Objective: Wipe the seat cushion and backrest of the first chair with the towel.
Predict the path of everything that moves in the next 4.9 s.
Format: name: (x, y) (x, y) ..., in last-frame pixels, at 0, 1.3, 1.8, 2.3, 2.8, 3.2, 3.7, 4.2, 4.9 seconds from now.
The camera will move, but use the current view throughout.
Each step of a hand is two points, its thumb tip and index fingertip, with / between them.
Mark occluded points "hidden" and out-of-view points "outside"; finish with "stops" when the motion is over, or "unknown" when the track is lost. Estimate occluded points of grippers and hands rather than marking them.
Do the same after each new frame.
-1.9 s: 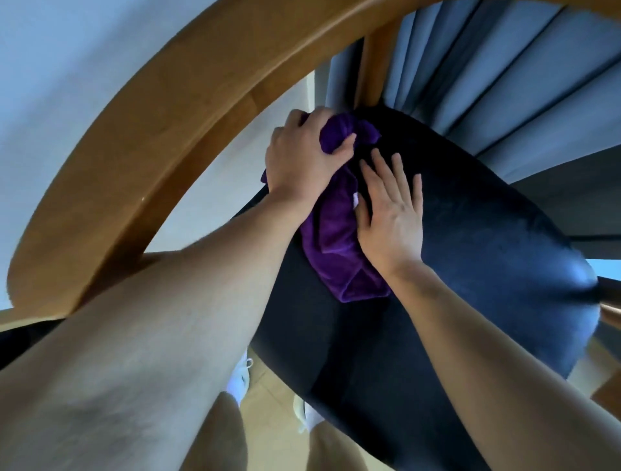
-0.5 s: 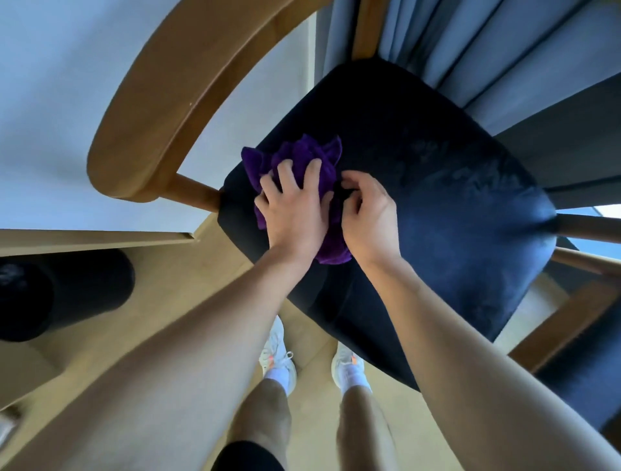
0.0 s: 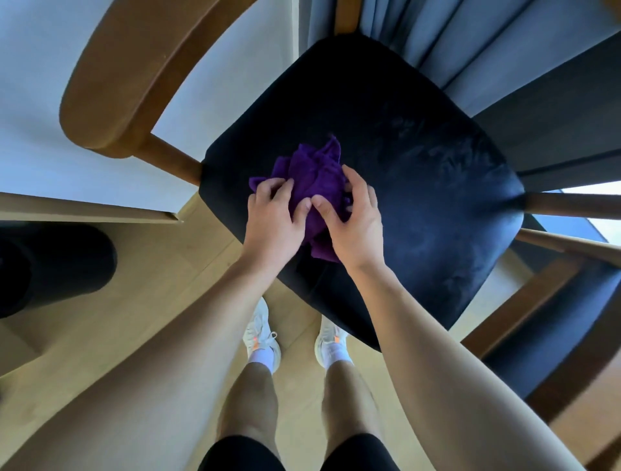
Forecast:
purple towel: (312, 189) (287, 170) (389, 197) (277, 189) (228, 197) (231, 195) (234, 199) (268, 238) (345, 303)
left hand: (305, 199)/(287, 177) (272, 187)/(272, 163) (377, 205)/(381, 187) (252, 190)/(254, 174) (211, 196)/(199, 177) (213, 196)/(202, 180) (214, 200)/(207, 186) (249, 249)/(238, 236) (338, 320)/(322, 307)
right hand: (315, 197)/(342, 169) (284, 196)/(296, 166) (383, 218)/(409, 198) (261, 199)/(280, 175) (233, 205)/(225, 182) (234, 206)/(227, 185) (232, 209)/(225, 188) (266, 249)/(254, 231) (351, 316)/(337, 301)

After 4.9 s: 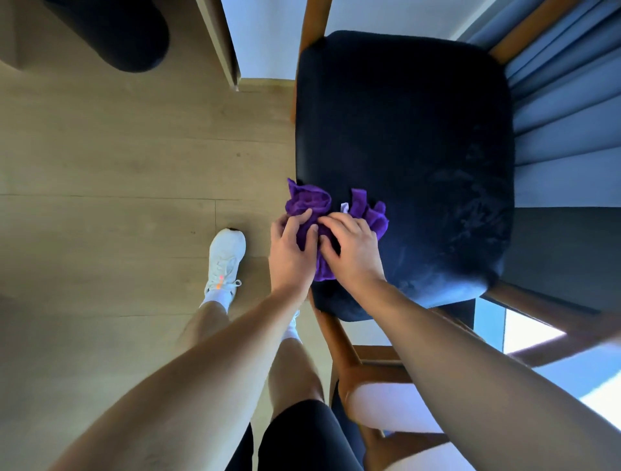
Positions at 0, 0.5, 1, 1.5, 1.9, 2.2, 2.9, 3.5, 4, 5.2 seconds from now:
purple towel: (328, 223) (324, 229) (330, 136) (334, 87) (324, 108) (317, 178) (336, 280) (346, 223) (355, 179) outside
left hand: (314, 227)/(311, 211) (312, 222)/(305, 210) (312, 128)/(311, 102) (311, 48)/(312, 33) (298, 90)/(305, 91) (294, 175)/(302, 174) (325, 290)/(326, 287) (342, 214)/(342, 204) (340, 170)/(338, 139) outside
right hand: (323, 236)/(322, 219) (333, 229)/(323, 217) (315, 161)/(336, 135) (304, 90)/(319, 55) (304, 131)/(311, 99) (311, 208)/(306, 177) (343, 312)/(325, 289) (357, 245)/(347, 216) (356, 181)/(377, 171) outside

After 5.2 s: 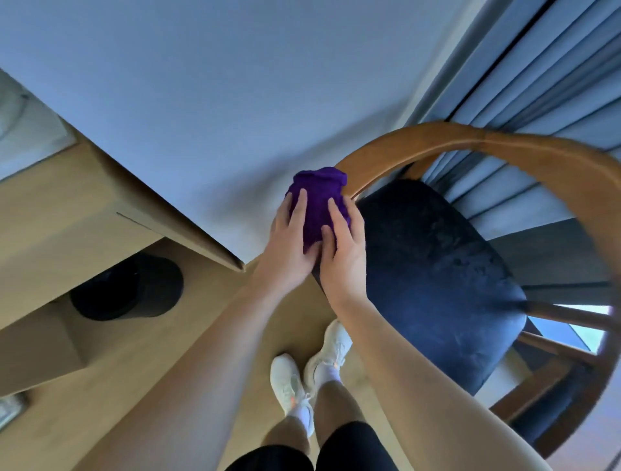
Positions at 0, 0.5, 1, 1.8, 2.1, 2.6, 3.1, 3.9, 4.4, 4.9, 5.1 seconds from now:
purple towel: (316, 206) (333, 179) (356, 164) (359, 155) (388, 141) (403, 134) (440, 127) (419, 128) (490, 127) (541, 140) (572, 148)
left hand: (317, 240)/(302, 191) (336, 204)/(322, 160) (364, 181)/(339, 141) (340, 171)/(351, 147) (377, 162)/(386, 125) (391, 163)/(392, 122) (432, 155)/(435, 105) (405, 162)/(404, 115) (468, 142)/(481, 117) (520, 157)/(537, 124) (555, 158)/(574, 129)
right hand: (330, 228)/(333, 202) (348, 190)/(341, 169) (368, 167)/(373, 149) (352, 186)/(363, 168) (390, 173)/(399, 150) (396, 170)/(412, 124) (448, 157)/(460, 114) (428, 157)/(431, 117) (502, 146)/(510, 120) (562, 157)/(572, 131) (594, 170)/(610, 141)

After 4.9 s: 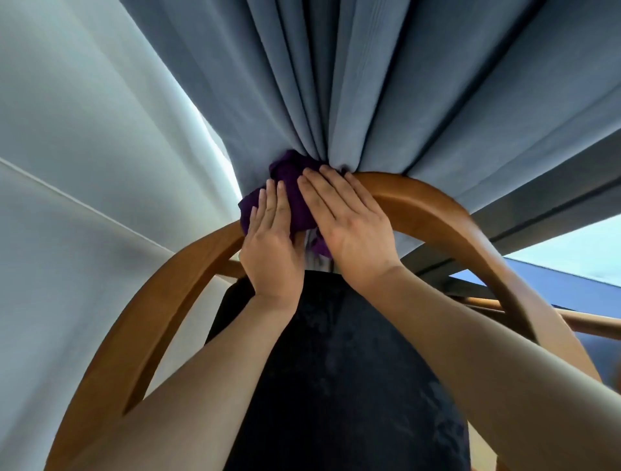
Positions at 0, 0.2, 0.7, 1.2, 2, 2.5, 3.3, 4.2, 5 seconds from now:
purple towel: (294, 199) (327, 190) (461, 228) (531, 299) outside outside (539, 296) (260, 214) (75, 402)
left hand: (295, 222)/(276, 184) (323, 206)/(313, 168) (448, 235)/(477, 206) (485, 312)/(536, 277) outside outside (477, 292)/(528, 264) (230, 242)/(221, 214) outside/(50, 438)
right hand: (326, 206)/(311, 173) (365, 201)/(352, 162) (466, 264)/(505, 232) (530, 336)/(577, 314) outside outside (543, 333)/(570, 295) (252, 234)/(251, 194) (134, 427)/(84, 395)

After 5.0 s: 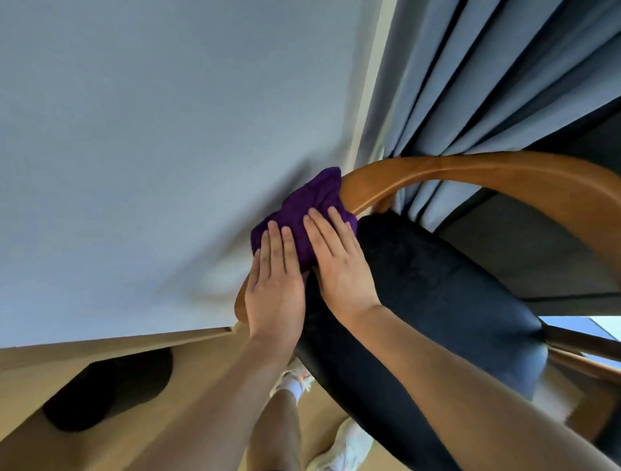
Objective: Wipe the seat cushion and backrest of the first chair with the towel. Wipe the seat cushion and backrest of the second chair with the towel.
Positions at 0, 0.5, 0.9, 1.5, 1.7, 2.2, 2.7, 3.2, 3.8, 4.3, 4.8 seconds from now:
purple towel: (303, 218) (294, 230) (371, 168) (520, 162) (614, 182) outside outside outside outside hidden hidden
left hand: (296, 265)/(276, 233) (287, 279)/(274, 238) (356, 208)/(356, 179) (501, 182)/(502, 159) (579, 202)/(607, 180) outside outside outside outside unknown
right hand: (321, 257)/(312, 216) (311, 262)/(308, 219) (386, 207)/(394, 169) (544, 172)/(548, 151) (619, 221)/outside outside outside outside outside unknown

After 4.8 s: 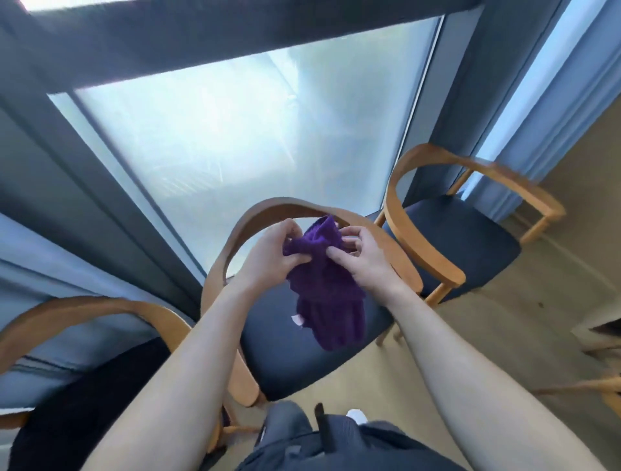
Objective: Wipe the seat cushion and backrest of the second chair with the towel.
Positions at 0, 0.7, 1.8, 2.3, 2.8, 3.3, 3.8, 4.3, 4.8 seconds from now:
purple towel: (327, 280) (345, 276) (334, 281) (326, 269) (317, 268) (318, 248) (315, 297) (341, 279) (320, 283)
left hand: (309, 256)/(300, 246) (309, 239)/(307, 238) (343, 288)/(322, 267) (305, 230)/(301, 216) (309, 220)/(310, 213) (303, 190)/(303, 186) (308, 261)/(306, 244) (305, 251)/(313, 258) (295, 258)/(300, 250)
right hand: (327, 246)/(336, 233) (343, 259)/(351, 233) (342, 257)/(340, 252) (337, 246)/(336, 246) (348, 233)/(331, 238) (303, 276)/(306, 279) (327, 230)/(321, 225) (335, 242)/(338, 246) (323, 246)/(319, 240)

